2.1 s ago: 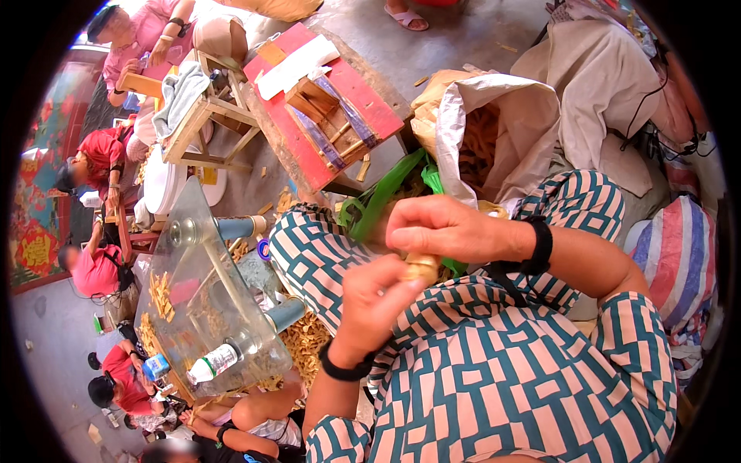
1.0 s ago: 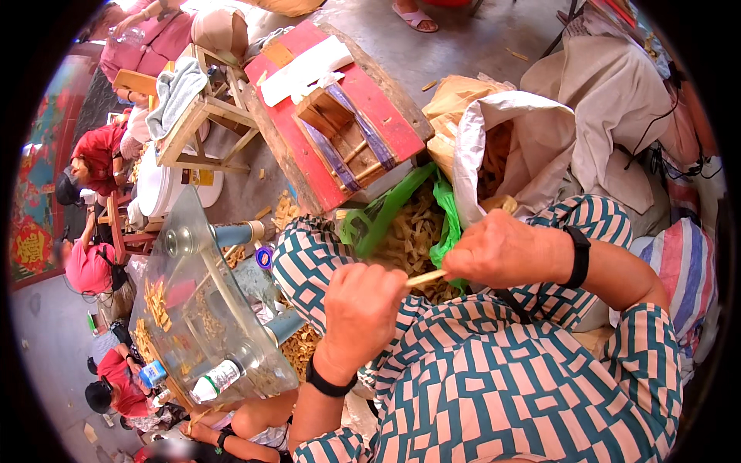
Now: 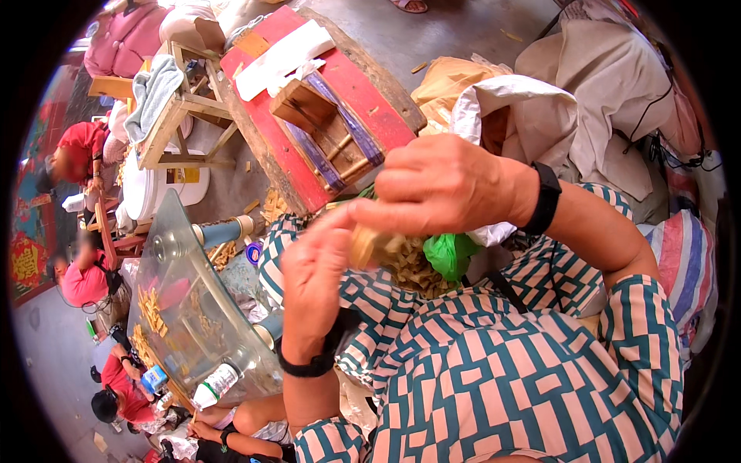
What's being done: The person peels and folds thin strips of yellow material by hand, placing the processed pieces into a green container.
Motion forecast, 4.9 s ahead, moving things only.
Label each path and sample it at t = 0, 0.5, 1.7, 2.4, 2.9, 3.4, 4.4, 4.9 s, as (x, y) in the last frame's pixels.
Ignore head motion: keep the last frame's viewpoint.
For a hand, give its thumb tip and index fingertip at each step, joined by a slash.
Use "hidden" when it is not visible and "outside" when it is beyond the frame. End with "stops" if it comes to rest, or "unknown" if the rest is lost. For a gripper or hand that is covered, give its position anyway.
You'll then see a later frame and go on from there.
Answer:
yellow tofu skin strip: (368, 247) (337, 293) (414, 258) (402, 258) (421, 272) (329, 124) (367, 290) (392, 260)
left hand: (342, 226)/(365, 216) (373, 393)/(371, 343) (418, 280)/(404, 272) (368, 279)/(352, 249) (391, 282)/(391, 272) (295, 152)/(295, 148) (292, 346)/(324, 356) (398, 294)/(410, 284)
right hand: (392, 210)/(370, 206) (409, 310)/(396, 307) (419, 264)/(399, 246) (440, 258)/(447, 249) (456, 264)/(458, 257) (369, 105)/(368, 99) (424, 257)/(418, 246) (426, 282)/(412, 276)

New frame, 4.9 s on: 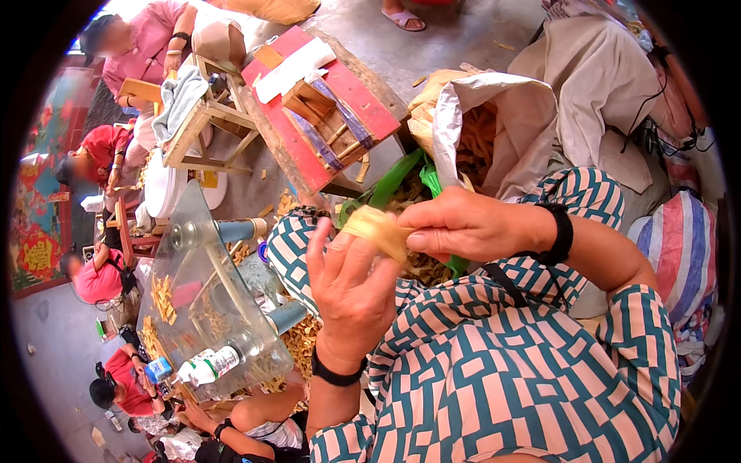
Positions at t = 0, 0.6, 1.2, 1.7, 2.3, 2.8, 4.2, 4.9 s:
yellow tofu skin strip: (380, 231) (402, 233) (417, 226) (416, 243) (399, 254) (404, 242) (374, 256) (398, 222)
left hand: (386, 267)/(396, 255) (383, 253)/(394, 241) (398, 246)/(388, 231) (403, 256)/(401, 258) (396, 265)/(384, 229) (379, 255)/(380, 246) (335, 319)/(355, 308) (400, 263)/(403, 250)
right hand: (409, 249)/(399, 248) (415, 231)/(413, 237) (406, 241)/(389, 221) (413, 228)/(394, 215) (432, 249)/(437, 244) (441, 227)/(445, 223) (401, 224)/(399, 213) (400, 227)/(408, 248)

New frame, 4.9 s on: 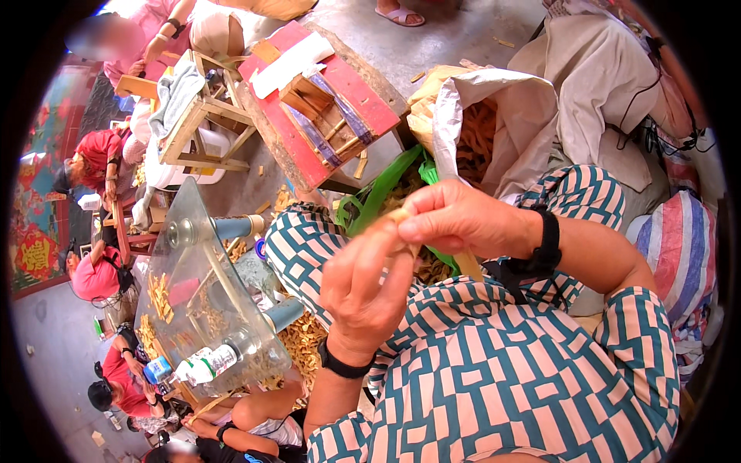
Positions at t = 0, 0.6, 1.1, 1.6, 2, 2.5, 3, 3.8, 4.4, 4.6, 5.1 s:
yellow tofu skin strip: (399, 220) (406, 234) (388, 242) (416, 263) (405, 242) (418, 189) (379, 262) (408, 228) (406, 232) (409, 229) (412, 235)
left hand: (402, 262)/(405, 249) (412, 262)/(402, 253) (345, 248)/(348, 245) (409, 272)/(408, 249) (388, 272)/(375, 236) (388, 252)/(400, 254) (341, 275)/(364, 291) (416, 261)/(414, 252) (390, 242)/(395, 227) (399, 248)/(393, 218) (383, 233)/(373, 218)
right hand: (402, 225)/(409, 247) (407, 239)/(383, 221) (426, 237)/(411, 222) (442, 257)/(446, 258) (448, 240)/(445, 243) (420, 185)/(405, 185) (416, 241)/(403, 228) (410, 239)/(405, 255) (410, 242)/(411, 231) (412, 230)/(412, 217) (410, 238)/(386, 216)

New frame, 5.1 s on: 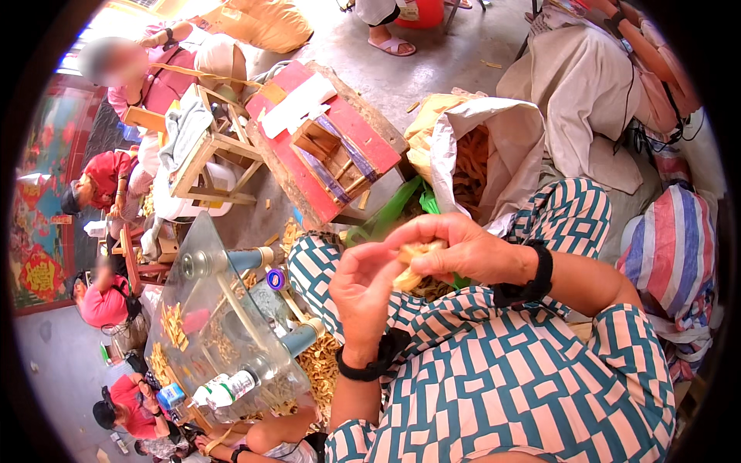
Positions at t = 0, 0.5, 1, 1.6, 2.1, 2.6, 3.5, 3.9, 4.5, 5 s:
yellow tofu skin strip: (415, 262) (408, 257) (405, 265) (413, 271) (420, 283) (422, 307) (339, 169) (331, 159) (388, 181) (391, 214)
knotted yellow tofu skin piece: hidden hidden hidden hidden hidden hidden hidden hidden (344, 233) (373, 249)
left hand: (389, 261)/(379, 248) (376, 267)/(375, 272) (396, 279)/(383, 263) (406, 288)/(390, 262) (398, 293)/(409, 275) (392, 313)/(399, 330) (320, 189)/(321, 189) (310, 177)/(313, 178) (327, 230)/(337, 218) (361, 250)/(363, 237)
right hand: (413, 265)/(391, 246) (432, 242)/(416, 216) (430, 262)/(444, 260) (432, 276)/(434, 271) (443, 284)/(449, 286) (455, 290)/(458, 288) (365, 156)/(362, 146) (351, 148)/(347, 140) (388, 170)/(381, 176) (394, 203)/(384, 206)

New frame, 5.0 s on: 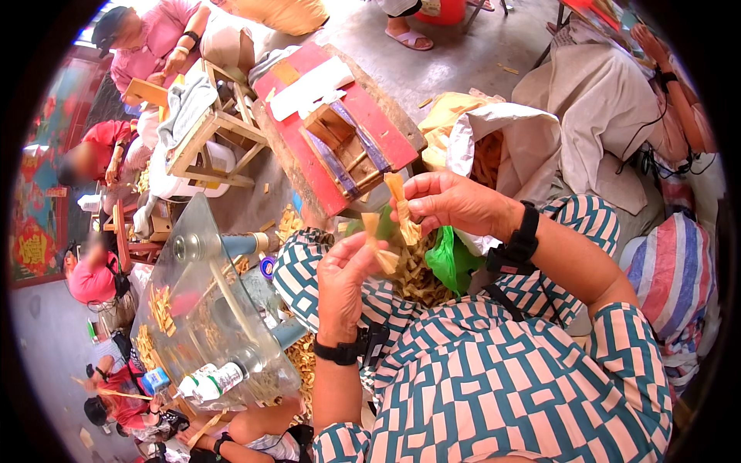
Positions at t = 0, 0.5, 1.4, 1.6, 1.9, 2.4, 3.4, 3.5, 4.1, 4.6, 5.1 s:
yellow tofu skin strip: (403, 211) (402, 229) (371, 191) (373, 187) (374, 189) (401, 238) hidden hidden hidden hidden hidden
left hand: (367, 245)/(369, 231) (369, 251)/(366, 244) (356, 232)/(354, 220) (357, 238)/(356, 227) (358, 240)/(358, 230) (332, 244)/(333, 232) (285, 254)/(289, 245) (282, 255)/(287, 246) (268, 275)/(271, 267) (280, 272)/(279, 265) (288, 263)/(288, 253)
right hand: (408, 200)/(396, 201) (407, 223)/(398, 221) (377, 189)/(370, 186) (379, 185)/(373, 183) (382, 184)/(377, 182) (410, 246)/(413, 239) (472, 162)/(468, 152) (472, 160)/(469, 149) (451, 172)/(450, 163) (459, 181)/(457, 170) (471, 175)/(476, 175)

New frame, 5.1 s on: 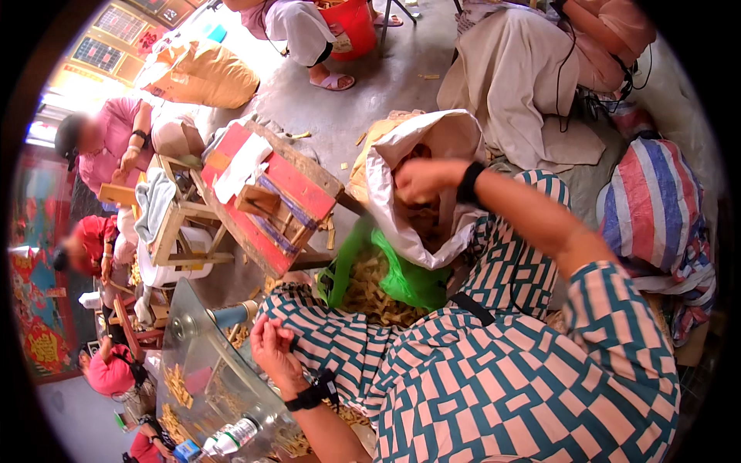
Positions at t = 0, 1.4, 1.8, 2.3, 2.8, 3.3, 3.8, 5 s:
yellow tofu skin strip: hidden (394, 253) (374, 279) (374, 323) (345, 341) (329, 317) (337, 300) (317, 301)
left hand: (264, 324)/(263, 315) (340, 353)/(339, 348) (352, 324)/(364, 328) (359, 342)/(372, 344) (308, 410)/(334, 400) (354, 337)/(347, 335) (355, 319)/(354, 309) (288, 310)/(294, 314)
right hand: (403, 200)/(410, 197) (464, 141)/(470, 139) (396, 296)/(361, 279) (394, 292)/(360, 290) (376, 298)/(346, 294) (357, 320)/(336, 323) (336, 305)/(346, 320) (337, 291)/(315, 270)

